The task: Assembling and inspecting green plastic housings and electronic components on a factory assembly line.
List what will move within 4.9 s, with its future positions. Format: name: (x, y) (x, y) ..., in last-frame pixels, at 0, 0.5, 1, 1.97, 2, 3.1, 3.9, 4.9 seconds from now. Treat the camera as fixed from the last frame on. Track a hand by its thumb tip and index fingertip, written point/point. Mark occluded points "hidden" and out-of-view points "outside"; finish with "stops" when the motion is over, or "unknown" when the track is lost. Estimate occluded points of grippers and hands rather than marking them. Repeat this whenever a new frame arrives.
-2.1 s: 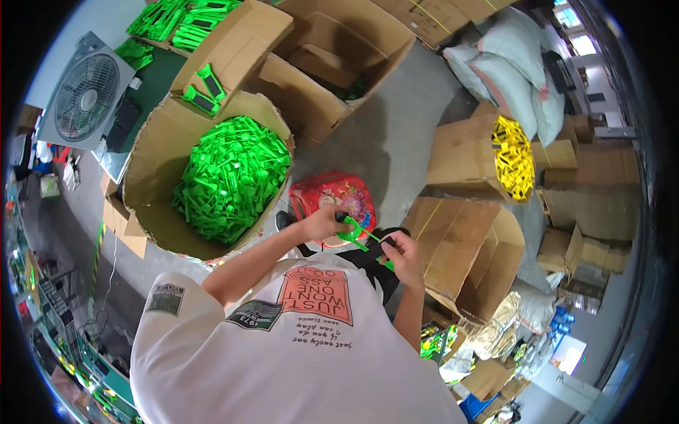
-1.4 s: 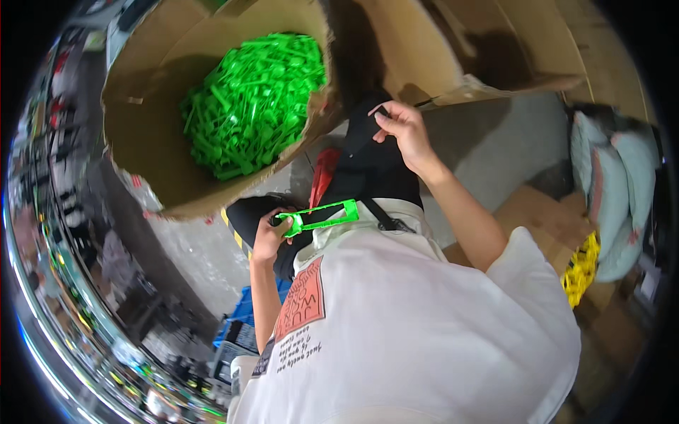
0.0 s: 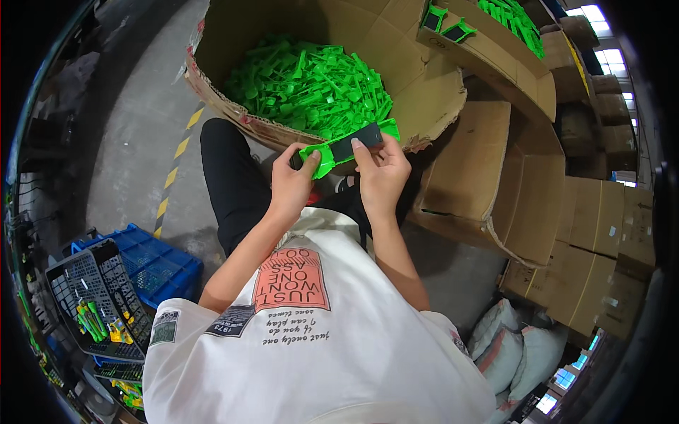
green plastic housing: (346, 148) (319, 144) (315, 151) (311, 162) (310, 163) (301, 168) (298, 146) (314, 137)
black rectangular panel: (355, 142) (343, 122) (322, 131) (309, 131) (309, 133) (311, 132) (311, 132) (314, 137)
stack of black panels: (297, 160) (277, 157) (249, 156) (244, 146) (241, 143) (270, 135) (257, 162) (269, 154)
left hand: (319, 152)/(319, 154) (298, 147)/(299, 147) (272, 142)/(270, 124) (278, 136)/(270, 130) (272, 133)/(263, 125) (296, 126)/(294, 108) (276, 149)/(274, 147) (288, 143)/(282, 143)
right hand: (359, 141)/(370, 128) (339, 126)/(339, 116) (315, 139)/(322, 124) (314, 122)/(318, 116) (313, 125)/(317, 118) (301, 138)/(302, 125) (314, 130)/(325, 118) (321, 131)/(333, 136)

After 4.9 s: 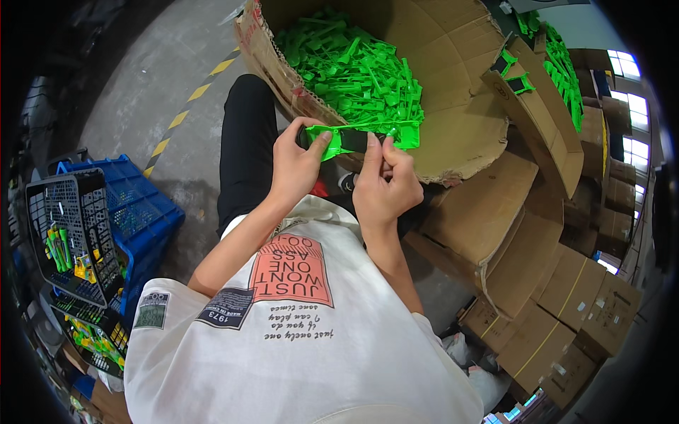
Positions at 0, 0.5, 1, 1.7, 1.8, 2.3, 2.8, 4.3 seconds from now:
stack of black panels: (302, 138) (299, 136) (301, 138) (296, 127) (296, 130) (293, 132) (297, 132) (279, 158)
left hand: (326, 133)/(320, 131) (320, 134)/(316, 134) (320, 134)/(316, 135) (338, 131)/(312, 124) (335, 134)/(310, 127) (331, 138)/(307, 133) (336, 141)/(311, 134) (292, 156)/(294, 151)
right hand: (371, 138)/(381, 147) (386, 135)/(391, 141) (383, 126)/(390, 132) (391, 130)/(408, 123) (382, 133)/(398, 130) (378, 139)/(406, 152) (382, 141)/(403, 147) (432, 84)/(433, 84)

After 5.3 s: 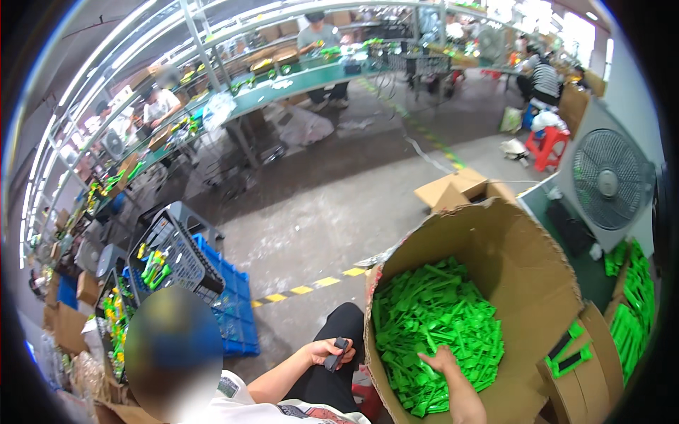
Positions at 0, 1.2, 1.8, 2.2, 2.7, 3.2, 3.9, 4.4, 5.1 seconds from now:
stack of black panels: (336, 354) hidden (367, 400) (365, 392) (363, 396) (365, 396) hidden hidden hidden
green plastic housing: hidden outside outside (405, 414) (404, 413) (406, 416) (410, 411) (404, 409) (396, 408)
black rectangular panel: hidden (454, 415) outside (451, 423) outside (405, 421) (415, 413) (408, 410) (400, 409)
left hand: (339, 350)/(342, 350) (447, 415)/(453, 407) (388, 411)/(393, 403) (385, 402)/(388, 396) (383, 403)/(385, 399) (384, 405)/(385, 400) (391, 407)/(390, 401) (394, 406)/(385, 391) (388, 403)/(379, 389)
right hand: (420, 356)/(443, 347) (466, 422)/(475, 414) outside outside outside outside (427, 418)/(431, 423) (428, 423)/outside (412, 421)/outside

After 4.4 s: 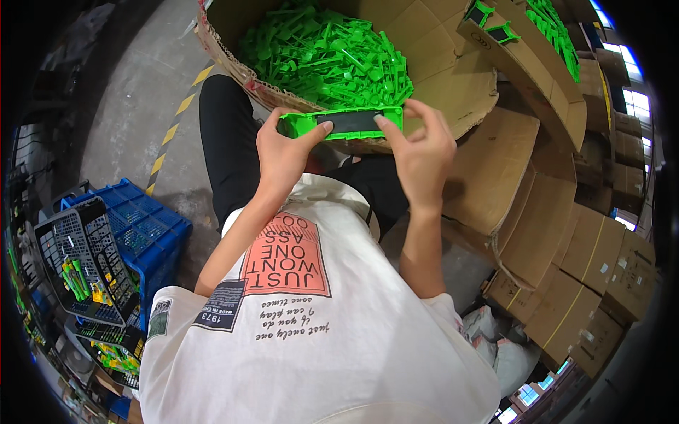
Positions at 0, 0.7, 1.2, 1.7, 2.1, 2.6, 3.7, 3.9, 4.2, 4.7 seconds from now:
stack of black panels: hidden hidden hidden hidden hidden (276, 127) (257, 135) (246, 132) (239, 125) (224, 154)
green plastic housing: (343, 123) (333, 129) (333, 127) (337, 124) (344, 122) (351, 133) (521, 43) (508, 32) stops
black rectangular panel: (349, 122) (340, 128) (340, 127) (344, 123) (351, 122) (358, 133) (520, 44) (509, 35) stops
left hand: (329, 127)/(306, 122) (320, 129)/(296, 123) (320, 128)/(295, 122) (325, 125)/(296, 118) (330, 123)/(303, 117) (323, 127)/(310, 122) (256, 103)/(272, 106) (244, 129)/(254, 107) (248, 133)/(252, 107) (229, 148)/(226, 151)
right hand: (387, 117)/(402, 116) (365, 129)/(398, 137) (366, 128)/(395, 134) (367, 126)/(399, 132) (378, 122)/(399, 121) (395, 153)/(398, 115) (533, 46)/(543, 61) (535, 46)/(537, 55) (516, 53)/(516, 55) (361, 84)/(361, 83)

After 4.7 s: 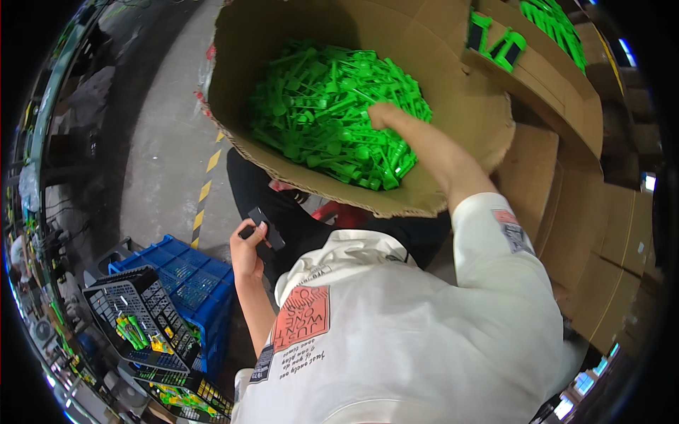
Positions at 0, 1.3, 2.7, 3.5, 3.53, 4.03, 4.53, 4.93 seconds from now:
stack of black panels: (262, 229) (278, 217) (309, 214) hidden hidden hidden hidden hidden
green plastic housing: hidden (346, 214) (368, 183) (350, 177) (347, 180) (352, 176) (351, 176) (349, 185)
black rectangular panel: hidden (319, 200) (357, 212) (358, 184) (355, 188) (357, 189) (352, 191) (360, 201)
left hand: (266, 223)/(263, 226) (302, 205)/(298, 196) (333, 206)/(331, 204) (337, 192)/(320, 192) (336, 195)/(314, 194) (338, 194)/(317, 195) (335, 195)/(311, 201) (337, 202)/(316, 208)
right hand: (376, 123)/(376, 121) (342, 208)/(343, 194) (363, 209)/(373, 205) (369, 177)/(382, 166) (364, 182)/(376, 170) (374, 192)/(392, 168) (370, 188)/(394, 181) (386, 198)/(398, 192)

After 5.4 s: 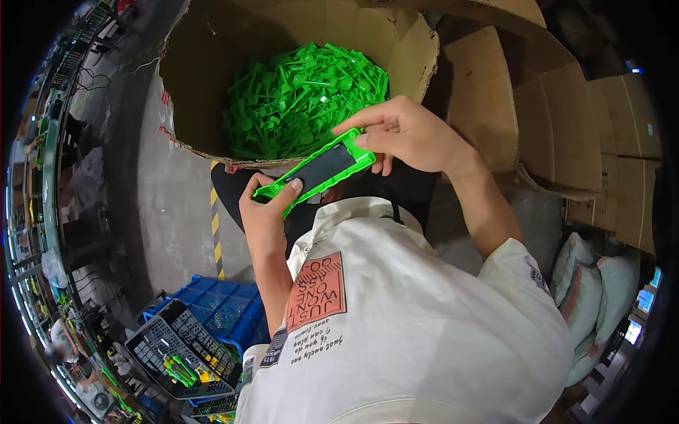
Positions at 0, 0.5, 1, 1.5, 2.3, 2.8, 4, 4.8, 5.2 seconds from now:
stack of black panels: (261, 197) (266, 210) (255, 213) (270, 195) (271, 231) (271, 220) (263, 177) hidden hidden
green plastic housing: (317, 172) (297, 166) outside outside stops
black rectangular panel: (321, 170) (306, 162) outside hidden hidden hidden hidden hidden hidden
black rectangular panel: hidden hidden hidden hidden hidden hidden (274, 162) (285, 135) (330, 147)
left hand: (297, 181)/(277, 193) (257, 193)/(263, 176) (238, 189)/(254, 182) (265, 192)/(259, 182) (261, 225)/(257, 222) (256, 218)/(255, 217) (263, 168)/(256, 156) (315, 180)/(316, 176) (313, 172)/(317, 170)
right hand: (356, 144)/(338, 135) (341, 169)/(345, 152) outside (365, 28)/(375, 27) (368, 112)/(358, 105) (279, 78)/(283, 85) (284, 174)/(305, 163) (285, 148)/(287, 143) (330, 142)/(341, 119)

